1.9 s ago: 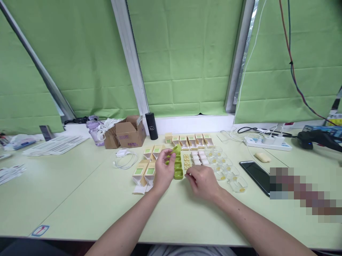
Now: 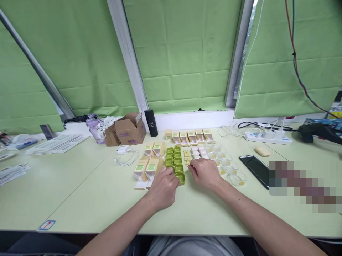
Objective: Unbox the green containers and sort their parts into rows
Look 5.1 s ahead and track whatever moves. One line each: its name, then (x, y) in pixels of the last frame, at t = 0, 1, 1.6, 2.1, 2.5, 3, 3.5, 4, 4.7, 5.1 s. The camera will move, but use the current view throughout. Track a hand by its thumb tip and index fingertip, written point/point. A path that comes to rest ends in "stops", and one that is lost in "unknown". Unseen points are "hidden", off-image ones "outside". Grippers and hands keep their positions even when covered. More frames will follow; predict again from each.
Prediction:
small tan carton with green label: (168, 135) (168, 135) (171, 131) (173, 127) (194, 179) (196, 180) (196, 180) (196, 178) (196, 177) (191, 156)
left hand: (179, 184)/(178, 191) (169, 138)/(167, 133) (172, 133)/(165, 127) (168, 126)/(165, 119) (188, 182)/(194, 170) (188, 181)/(195, 166) (191, 187)/(191, 170) (186, 178)/(184, 170) (195, 183)/(191, 171) (187, 164)/(185, 151)
right hand: (191, 166)/(194, 170) (190, 165)/(192, 170) (188, 165)/(190, 172) (197, 160)/(196, 163) (215, 184)/(207, 175) (211, 189)/(205, 172) (211, 190)/(205, 172) (212, 189)/(209, 169) (214, 179)/(212, 172) (203, 161)/(202, 152)

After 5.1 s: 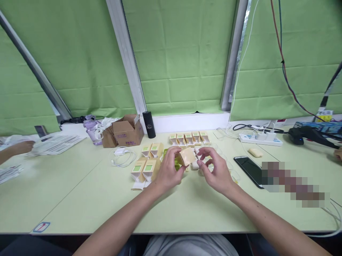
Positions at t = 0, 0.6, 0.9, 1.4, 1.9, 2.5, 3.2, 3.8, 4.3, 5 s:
small tan carton with green label: (188, 156) (184, 161) (184, 161) (184, 160) (184, 161) (183, 162) (183, 161) (179, 159) (178, 161) (181, 161)
left hand: (184, 165)/(182, 152) (179, 167)/(183, 160) (179, 168)/(184, 159) (179, 168)/(185, 158) (179, 168)/(183, 157) (178, 168)/(181, 155) (178, 167)/(181, 153) (175, 167)/(177, 152) (175, 168)/(179, 153) (179, 168)/(184, 155)
right hand: (199, 161)/(198, 153) (187, 168)/(186, 153) (187, 169)/(188, 154) (188, 168)/(189, 153) (187, 167)/(189, 153) (196, 159)/(194, 150) (202, 159)/(192, 153) (193, 165)/(189, 167) (190, 167)/(184, 162) (189, 160)/(190, 164)

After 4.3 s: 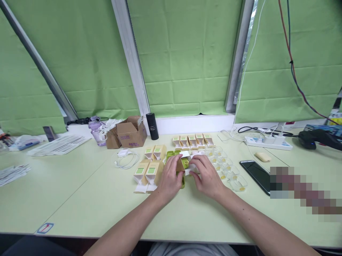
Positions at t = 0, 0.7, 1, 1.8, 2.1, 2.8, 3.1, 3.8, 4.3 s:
small tan carton with green label: (182, 164) (185, 163) (184, 163) (185, 160) (185, 160) (185, 160) (187, 161) (177, 154) (175, 153)
green square lid with yellow loop and white insert: (185, 164) (189, 165) (190, 163) (192, 169) (193, 170) (197, 168) (205, 170) (209, 192) (200, 177)
clear plastic container cup: hidden hidden hidden (187, 165) (188, 164) (192, 161) (200, 167) (201, 185) (200, 186)
left hand: (179, 170)/(182, 156) (182, 171)/(188, 158) (180, 169)/(185, 156) (177, 169)/(186, 156) (178, 168)/(186, 157) (180, 168)/(187, 154) (179, 167)/(186, 154) (176, 161)/(173, 147) (177, 157)/(169, 147)
right hand: (194, 170)/(188, 165) (194, 164)/(194, 167) (196, 161)/(196, 164) (195, 162)/(197, 168) (196, 161)/(197, 167) (201, 158)/(202, 165) (210, 160)/(211, 167) (211, 183)/(212, 188) (203, 172)/(202, 175)

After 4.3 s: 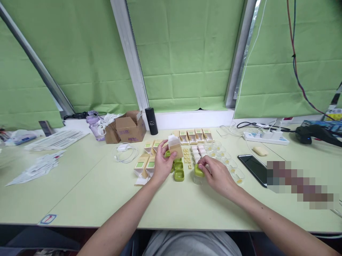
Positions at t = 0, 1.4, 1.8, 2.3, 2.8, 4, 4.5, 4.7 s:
small tan carton with green label: (174, 147) (180, 145) (182, 149) (187, 146) stops
left hand: (176, 151)/(168, 141) (175, 147)/(178, 142) (176, 149)/(177, 144) (185, 158)/(181, 145) (185, 157)/(181, 146) (184, 158)/(181, 147) (185, 157)/(181, 146) (184, 159)/(180, 146)
right hand: (201, 166)/(201, 168) (190, 149)/(186, 149) (187, 155)/(185, 153) (191, 151)/(189, 147) (188, 153)/(188, 147) (188, 154)/(189, 148) (190, 154)/(190, 148) (192, 151)/(191, 148)

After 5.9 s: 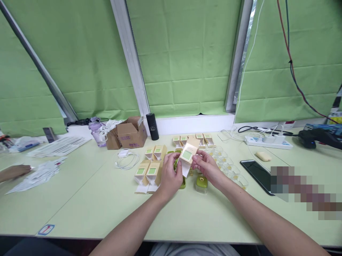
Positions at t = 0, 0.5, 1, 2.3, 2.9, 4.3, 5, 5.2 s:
small tan carton with green label: (189, 151) (188, 154) (185, 154) (194, 165) (184, 137) (168, 141) stops
green square lid with yellow loop and white insert: (202, 182) (202, 182) (202, 182) (202, 182) (202, 182) (202, 182) (202, 178) (196, 160)
clear plastic container cup: (201, 189) (201, 189) (201, 189) (201, 189) (201, 189) (201, 189) (202, 186) (198, 167)
left hand: (180, 161)/(181, 155) (190, 167)/(182, 153) (182, 158)/(180, 154) (177, 166)/(189, 168) (174, 147)/(174, 145) (171, 137)/(168, 138) (200, 186)/(205, 176) (196, 166)/(198, 157)
right hand: (192, 156)/(193, 154) (192, 155)/(195, 152) (189, 159)/(188, 156) (195, 159)/(197, 148) (195, 156)/(195, 153) (201, 152)/(201, 150) (203, 151)/(203, 149) (205, 150)/(202, 149)

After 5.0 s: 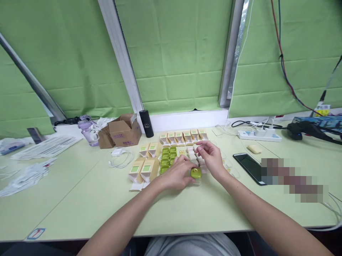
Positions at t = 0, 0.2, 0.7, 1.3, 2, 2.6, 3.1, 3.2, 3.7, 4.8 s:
green square lid with yellow loop and white insert: (196, 173) (189, 156) (183, 150) (184, 151) (183, 149) (186, 150) (184, 153) (183, 154) (182, 157) (167, 152)
clear plastic container cup: (196, 181) (192, 163) (187, 156) (188, 157) (185, 156) (186, 156) (185, 160) (185, 162) (185, 163) (213, 167)
left hand: (195, 181)/(199, 171) (190, 161)/(192, 153) (184, 152)/(183, 149) (180, 154)/(180, 147) (183, 156)/(182, 145) (177, 150)/(179, 145) (178, 149)/(180, 149) (178, 150)/(179, 150) (180, 153)/(179, 156) (166, 145)/(164, 147)
right hand: (197, 147)/(197, 145) (198, 145)/(196, 145) (182, 162)/(189, 152) (188, 155)/(193, 149) (192, 153)/(190, 153) (192, 152)/(190, 151) (189, 157)/(190, 148) (186, 159)/(190, 149) (183, 163)/(187, 151) (221, 172)/(218, 174)

